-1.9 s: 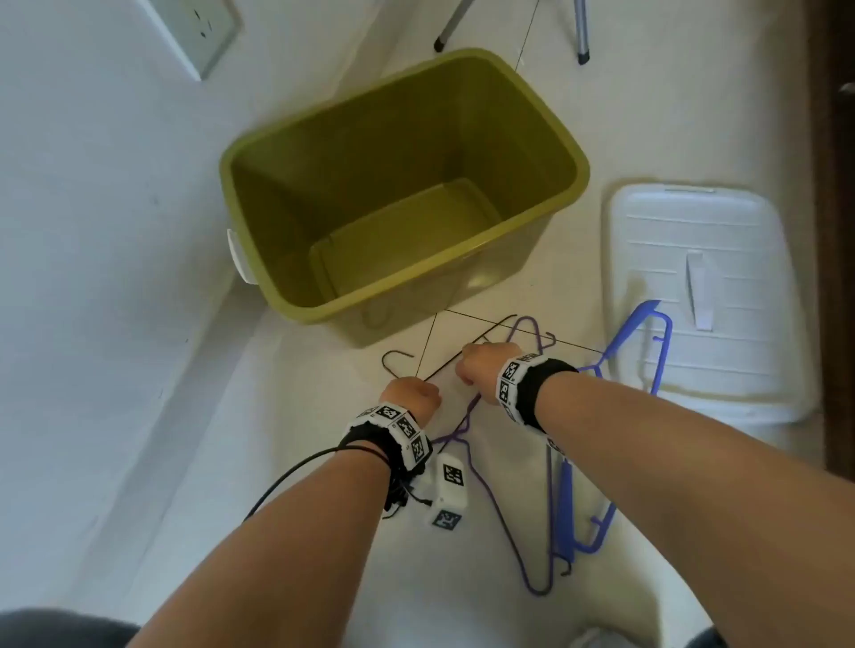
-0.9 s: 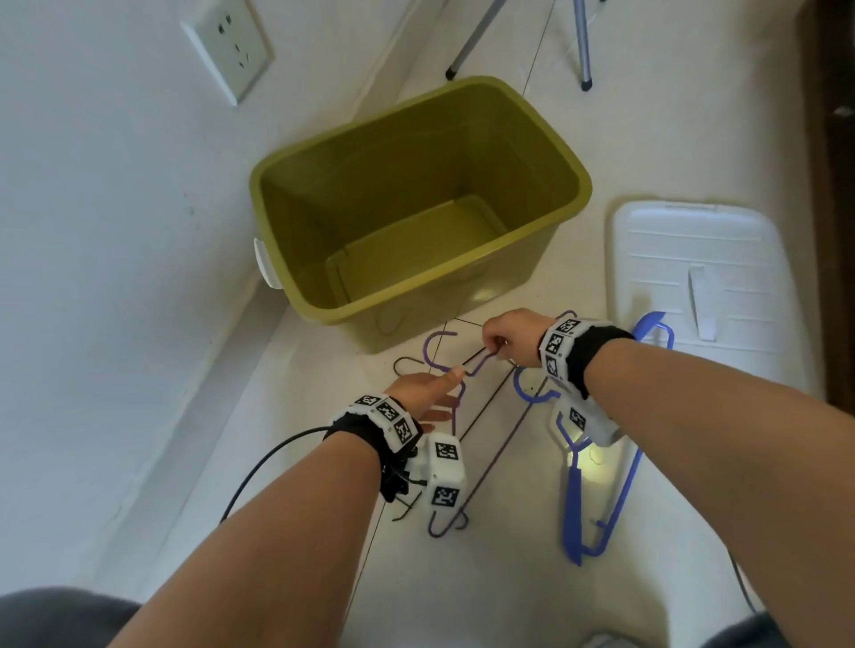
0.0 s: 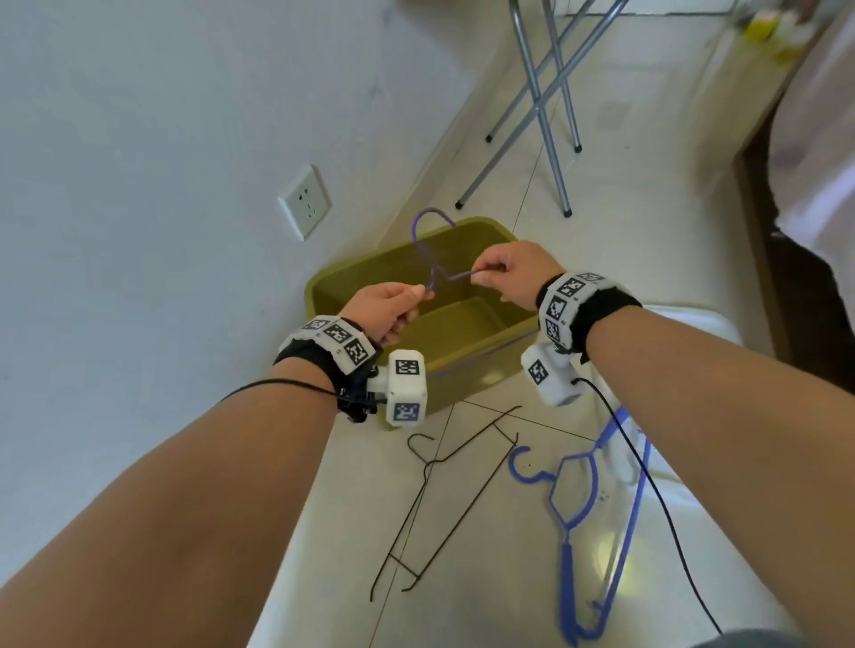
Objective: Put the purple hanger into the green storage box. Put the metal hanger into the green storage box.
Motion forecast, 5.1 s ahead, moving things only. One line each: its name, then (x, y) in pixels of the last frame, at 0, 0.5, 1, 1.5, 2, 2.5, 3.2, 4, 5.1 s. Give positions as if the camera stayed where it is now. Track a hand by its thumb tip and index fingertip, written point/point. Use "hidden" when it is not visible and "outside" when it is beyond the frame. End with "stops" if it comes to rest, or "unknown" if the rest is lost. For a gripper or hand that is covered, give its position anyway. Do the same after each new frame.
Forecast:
purple hanger: (448, 318) (426, 278) (434, 288) (426, 326) (423, 333) stops
black metal wire hanger: (448, 494) (448, 494) (448, 494) (448, 494) (448, 494) (448, 494) (442, 488) (449, 456) (456, 312)
left hand: (422, 287)/(435, 298) (376, 299)/(385, 294) (356, 295)/(354, 295) (352, 325)/(371, 312) (417, 312)/(416, 301) (459, 376)/(469, 369) (433, 462)/(428, 444) (421, 435)/(435, 431) (370, 317)/(375, 311)
right hand: (471, 275)/(468, 277) (454, 238)/(453, 241) (465, 256)/(465, 261) (457, 307)/(465, 290) (444, 320)/(442, 318) (469, 415)/(475, 423) (470, 442)/(458, 431) (467, 416)/(467, 417) (494, 274)/(498, 282)

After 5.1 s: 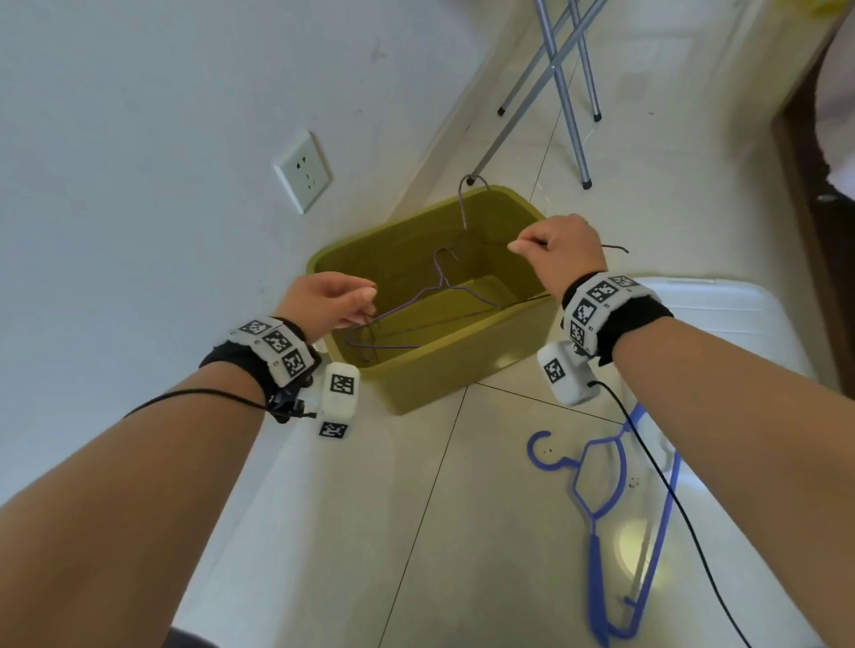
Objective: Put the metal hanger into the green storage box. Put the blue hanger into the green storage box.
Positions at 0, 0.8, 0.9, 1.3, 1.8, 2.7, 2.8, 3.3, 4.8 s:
black metal wire hanger: (468, 281) (425, 311) (429, 311) (433, 318) stops
blue plastic hanger: (621, 494) (621, 494) (621, 494) (621, 494) (621, 494) (594, 476) (579, 469) (517, 427) (447, 281)
left hand: (373, 288)/(377, 282) (358, 276)/(361, 282) (362, 279)/(365, 288) (381, 286)/(381, 286) (539, 319)/(542, 317) (540, 428)/(530, 420) (533, 419)/(523, 409) (510, 338)/(510, 330) (357, 298)/(366, 271)
right hand: (509, 238)/(513, 249) (457, 282)/(470, 267) (457, 283)/(471, 265) (472, 281)/(472, 263) (552, 363)/(550, 365) (577, 422)/(575, 422) (570, 414)/(567, 415) (534, 379)/(536, 374) (483, 243)/(486, 247)

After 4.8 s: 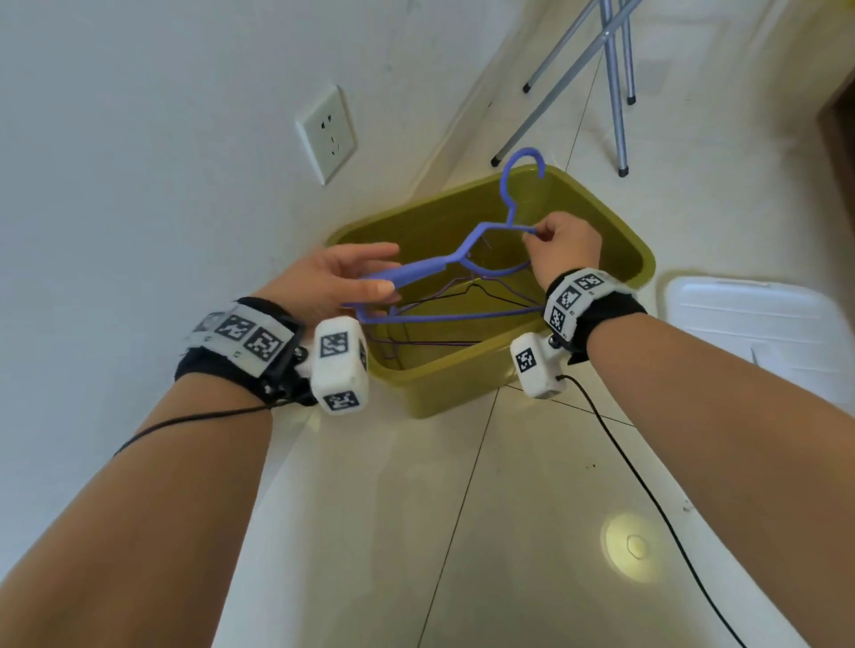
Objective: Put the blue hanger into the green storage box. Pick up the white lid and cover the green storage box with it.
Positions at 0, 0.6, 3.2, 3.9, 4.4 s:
blue plastic hanger: (494, 271) (468, 312) (485, 314) hidden hidden
white box lid: (761, 341) (761, 341) (730, 294) (578, 215) (477, 201)
left hand: (389, 288)/(398, 256) (414, 304)/(417, 291) (681, 328)/(649, 307) (463, 247)/(455, 233) (380, 274)/(378, 287)
right hand: (528, 229)/(529, 235) (511, 260)/(504, 248) (810, 364)/(808, 383) (683, 254)/(716, 273) (526, 251)/(535, 266)

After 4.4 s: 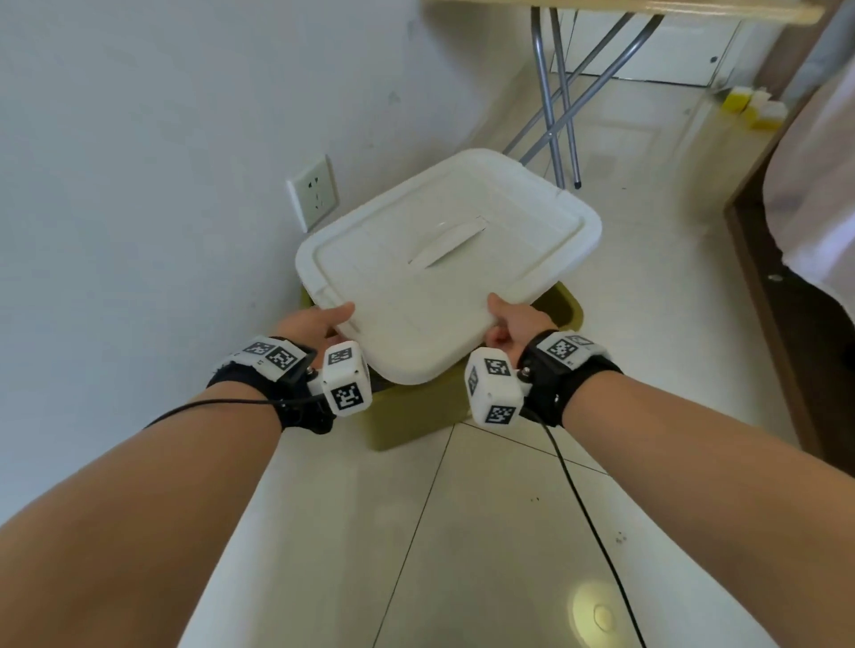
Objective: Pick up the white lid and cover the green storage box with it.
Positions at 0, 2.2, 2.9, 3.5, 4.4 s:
white box lid: (448, 254) (465, 308) (466, 302) (470, 304) (465, 311)
green storage box: (430, 381) (466, 403) (466, 396) (469, 399) (470, 407)
left hand: (358, 308)/(355, 321) (363, 316)/(350, 340) (348, 318)/(339, 331) (349, 314)/(344, 338) (356, 325)/(350, 338)
right hand: (486, 297)/(494, 311) (585, 299)/(589, 332) (580, 313)/(598, 298) (587, 316)/(603, 301) (583, 325)/(605, 314)

